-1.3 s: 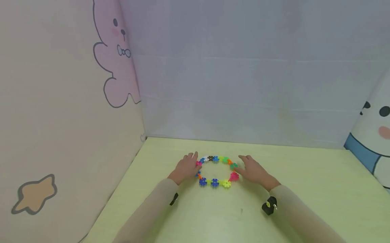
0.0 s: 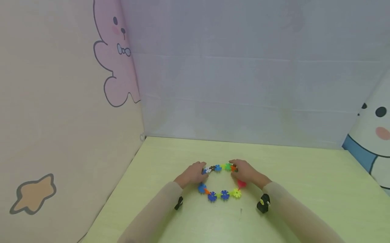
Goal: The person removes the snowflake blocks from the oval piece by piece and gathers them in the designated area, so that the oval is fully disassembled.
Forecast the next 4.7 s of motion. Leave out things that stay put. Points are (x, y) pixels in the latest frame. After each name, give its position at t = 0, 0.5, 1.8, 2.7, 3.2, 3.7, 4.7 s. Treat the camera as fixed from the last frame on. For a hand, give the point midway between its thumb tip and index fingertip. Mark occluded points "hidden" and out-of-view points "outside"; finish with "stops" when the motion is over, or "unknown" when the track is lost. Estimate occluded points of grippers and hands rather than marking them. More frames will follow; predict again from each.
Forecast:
multicolored snowflake block chain: (222, 183) (226, 191) (228, 197) (226, 196) (225, 196) (225, 196) (234, 195)
light green snowflake block: (228, 167) (231, 172) (232, 174) (231, 174) (232, 173) (234, 171) (233, 164)
orange snowflake block: (233, 167) (236, 172) (237, 176) (237, 176) (238, 174) (239, 173) (238, 165)
left hand: (206, 169) (211, 177) (227, 176) (226, 175) (222, 175) (218, 175) (222, 177)
right hand: (230, 168) (231, 172) (232, 175) (229, 176) (230, 174) (232, 172) (236, 167)

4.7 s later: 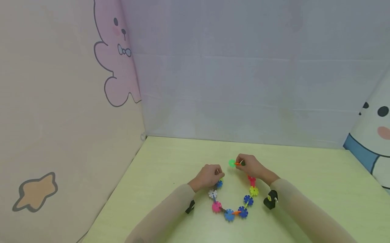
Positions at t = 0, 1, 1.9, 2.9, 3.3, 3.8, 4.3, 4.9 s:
light green snowflake block: (232, 163) (229, 164) (227, 165) (215, 163) (199, 161) (182, 160) (176, 161) (173, 161)
left hand: (222, 176) (225, 164) (227, 165) (214, 162) (199, 161) (181, 160) (175, 162) (172, 161)

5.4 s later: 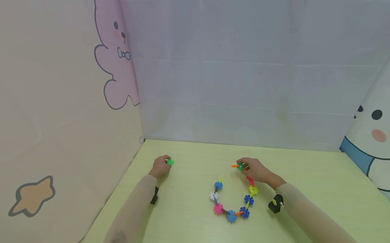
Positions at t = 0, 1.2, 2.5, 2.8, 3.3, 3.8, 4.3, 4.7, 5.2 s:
orange snowflake block: (235, 166) (233, 167) (228, 168) (228, 168) (229, 167) (226, 167) (210, 162) (198, 160) (182, 161)
dark green snowflake block: (241, 167) (238, 166) (234, 167) (232, 167) (233, 167) stops
left hand: (169, 163) (193, 163) (229, 169) (229, 169) (229, 169) (227, 168) (211, 164) (198, 162) (183, 162)

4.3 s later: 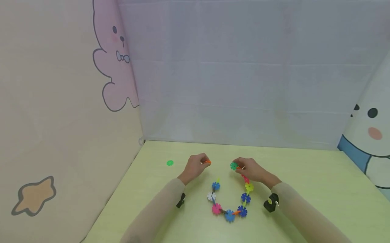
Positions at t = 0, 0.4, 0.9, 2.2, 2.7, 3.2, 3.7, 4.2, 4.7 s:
orange snowflake block: (208, 162) (195, 160) (180, 162) stops
dark green snowflake block: (234, 166) (233, 166) (233, 167) (232, 167) (231, 167) (229, 166) (229, 165) (227, 167) (226, 169)
left hand: (209, 164) (196, 162) (182, 163) (179, 163) (183, 162) (202, 166) (214, 169) (221, 166) (223, 168)

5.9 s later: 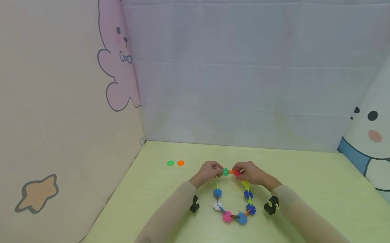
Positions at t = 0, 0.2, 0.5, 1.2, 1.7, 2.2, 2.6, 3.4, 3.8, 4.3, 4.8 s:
dark green snowflake block: (225, 172) (226, 172) (225, 172) (223, 172) (211, 172) (195, 172) (181, 173) (170, 172) stops
left hand: (222, 171) (223, 172) (224, 172) (224, 171) (212, 170) (195, 171) (180, 173) (168, 171) (169, 168) (185, 166) (207, 171)

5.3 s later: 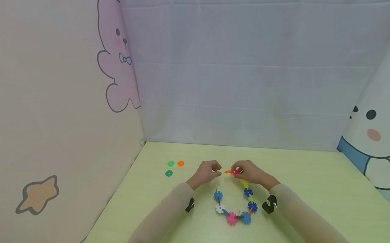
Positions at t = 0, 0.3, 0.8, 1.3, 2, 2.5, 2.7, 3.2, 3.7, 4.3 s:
orange snowflake block: (229, 171) (228, 172) (228, 171) (227, 171) (228, 171) (228, 170) (228, 170) (222, 169) (208, 168) (195, 170)
left hand: (220, 171) (225, 173) (227, 172) (226, 172) (229, 172) (229, 172) (228, 172) (223, 170) (209, 169) (195, 171)

